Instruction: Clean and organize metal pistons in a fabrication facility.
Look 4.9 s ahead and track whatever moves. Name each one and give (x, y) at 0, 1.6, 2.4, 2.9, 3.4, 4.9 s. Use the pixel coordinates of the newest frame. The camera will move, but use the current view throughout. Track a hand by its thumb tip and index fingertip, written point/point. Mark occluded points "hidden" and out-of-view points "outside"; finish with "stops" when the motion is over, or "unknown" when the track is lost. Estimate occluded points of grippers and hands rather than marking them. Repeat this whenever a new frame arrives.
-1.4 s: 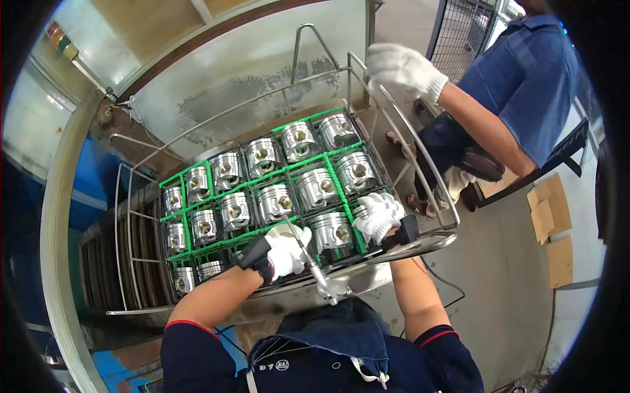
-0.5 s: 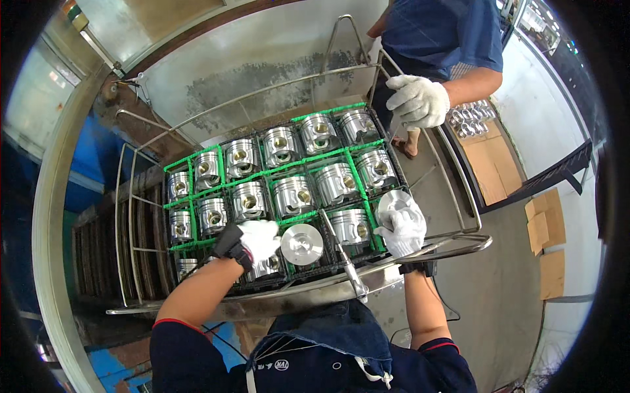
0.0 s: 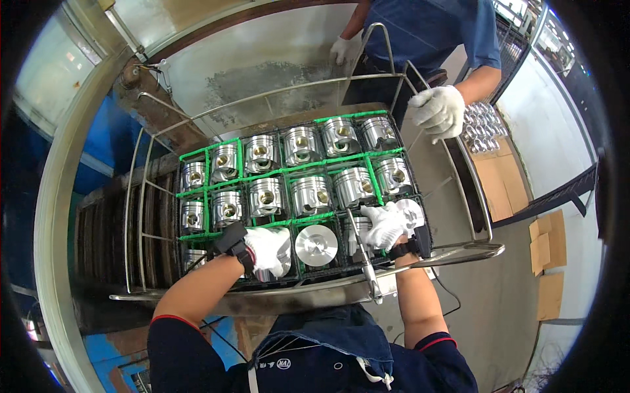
silver metal piston: (354, 186) (354, 186) (354, 186) (354, 186) (354, 186) (356, 169)
left hand: (279, 274)/(283, 234) (204, 247)/(198, 247) (242, 211)/(233, 203) (273, 193)/(264, 178) (282, 215)/(274, 187) (374, 193)/(369, 172)
right hand: (356, 237)/(366, 211) (373, 238)/(374, 229) (378, 241)/(376, 229) (378, 240)/(377, 229) (377, 240)/(377, 230) (372, 249)/(371, 234)

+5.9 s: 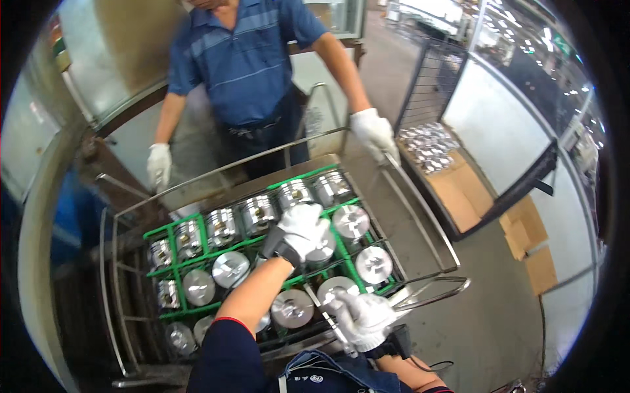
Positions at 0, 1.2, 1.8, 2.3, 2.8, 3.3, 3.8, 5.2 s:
metal air blow gun: (333, 324) (340, 322) (355, 332) (356, 330) (356, 333) (350, 331) (350, 329) (405, 308)
steel wire basket frame: (310, 344) (310, 344) (310, 344) (310, 344) (310, 344) (310, 344) (310, 344) (284, 317)
left hand: (323, 223)/(315, 215) (185, 296)/(177, 285) (199, 237)/(191, 225) (192, 238)/(177, 231) (172, 259)/(159, 251) (233, 225)/(226, 213) (241, 239)/(230, 225) (100, 347)/(106, 345)
right hand: (343, 307)/(339, 297) (346, 307)/(344, 298) (359, 304)/(357, 296) (359, 300)/(356, 294) (361, 301)/(358, 295) (359, 303)/(354, 296) (356, 301)/(354, 295) (396, 316)/(401, 299)

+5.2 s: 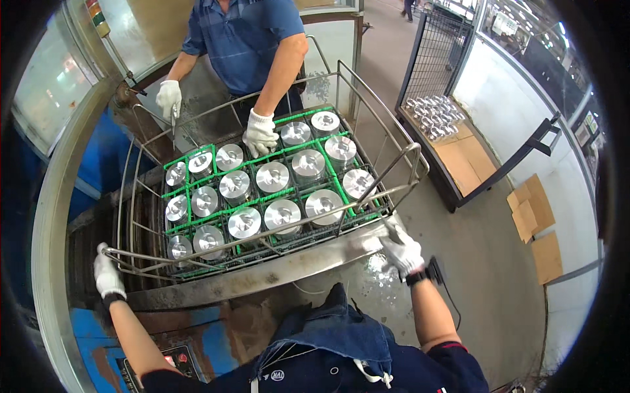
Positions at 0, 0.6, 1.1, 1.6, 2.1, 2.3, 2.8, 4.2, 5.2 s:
metal air blow gun: (391, 233) (393, 233) (332, 170) (217, 216) (288, 153) (352, 135) (192, 205) (192, 178) (399, 252)
steel wire basket frame: (276, 234) (280, 232) (230, 244) (208, 253) (218, 252) (219, 250) (210, 262) (225, 258) (286, 224)
left hand: (103, 248)/(109, 252) (128, 241)/(128, 249) (138, 237)/(138, 241) (130, 236)/(132, 244) (130, 234)/(132, 247) (130, 233)/(132, 246) (129, 238)/(130, 251) (132, 238)/(132, 251) (169, 270)/(165, 272)
right hand: (382, 239)/(388, 225) (379, 225)/(385, 213) (333, 200)/(327, 185) (209, 226)/(213, 227) (290, 169)/(289, 155) (343, 155)/(351, 143) (208, 210)/(202, 207) (199, 184)/(198, 176) (388, 263)/(392, 255)

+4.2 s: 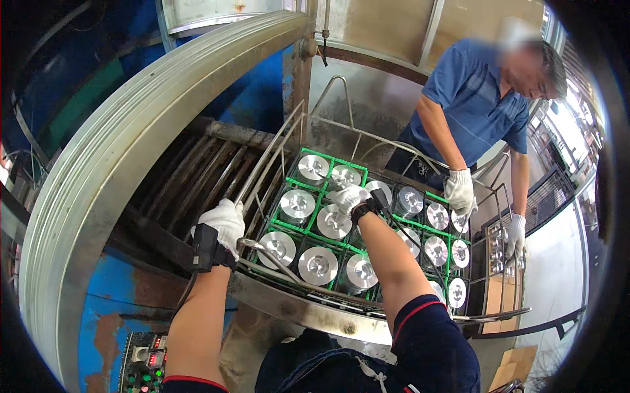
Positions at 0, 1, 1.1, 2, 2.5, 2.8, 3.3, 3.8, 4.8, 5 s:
metal air blow gun: (337, 184) (450, 363) (451, 357) (431, 368) (437, 357) (433, 370) (449, 379) outside outside outside
steel wire basket frame: (345, 298) (442, 327) stops
silver metal piston: (457, 293) (457, 293) (457, 293) (433, 275) hidden hidden hidden (493, 355) (467, 366) (453, 357)
left hand: (246, 201)/(232, 211) (292, 284)/(279, 277) (376, 292)/(350, 286) (444, 275)/(443, 276) (458, 304)/(455, 301) (461, 303)/(457, 300) (481, 259)/(477, 267) (508, 331)/(511, 307) (468, 366)/(470, 368) (457, 352)/(454, 361)
right hand: (340, 195)/(342, 187) (441, 367)/(443, 361) (444, 362)/(446, 356) (426, 367)/(425, 364) (428, 362)/(428, 360) (426, 371)/(428, 369) (439, 383)/(443, 377) outside outside outside

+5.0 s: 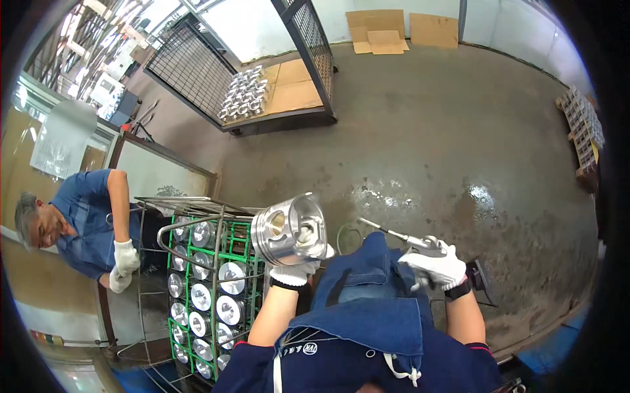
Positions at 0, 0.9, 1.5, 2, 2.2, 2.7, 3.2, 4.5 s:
metal air blow gun: (413, 241) (417, 240) (350, 281) (284, 295) (268, 285) (268, 241) (264, 250) (339, 277)
silver metal piston: (289, 230) (273, 266) (217, 298) (161, 284) (186, 260) (201, 244) stops
left hand: (280, 233)/(297, 222) (241, 243)/(270, 231) (219, 312)/(199, 281) (151, 293)/(155, 280) (185, 260)/(179, 252) (205, 250)/(197, 243) (239, 273)/(233, 273) (205, 285)/(204, 259)
right hand: (401, 267)/(397, 263) (410, 279)/(407, 272) (357, 296)/(351, 286) (281, 305)/(291, 294) (270, 296)/(273, 289) (260, 252)/(259, 240) (259, 259)/(255, 247) (341, 287)/(342, 279)

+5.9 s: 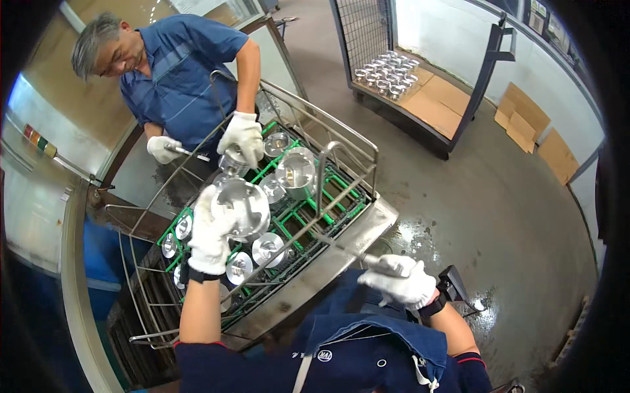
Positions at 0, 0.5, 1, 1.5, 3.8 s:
metal air blow gun: (372, 260) (319, 245) (323, 253) (364, 279) (410, 305)
silver metal piston: (240, 209) (261, 207) (259, 210) (259, 210) hidden
left hand: (231, 215)/(218, 189) (254, 205)/(249, 191) (240, 225)/(236, 224) (272, 255)/(264, 239) (222, 243)/(220, 228)
right hand: (365, 286)/(360, 275) (307, 258)/(320, 245) (316, 256)/(325, 250) (357, 288)/(357, 286) (405, 325)/(402, 311)

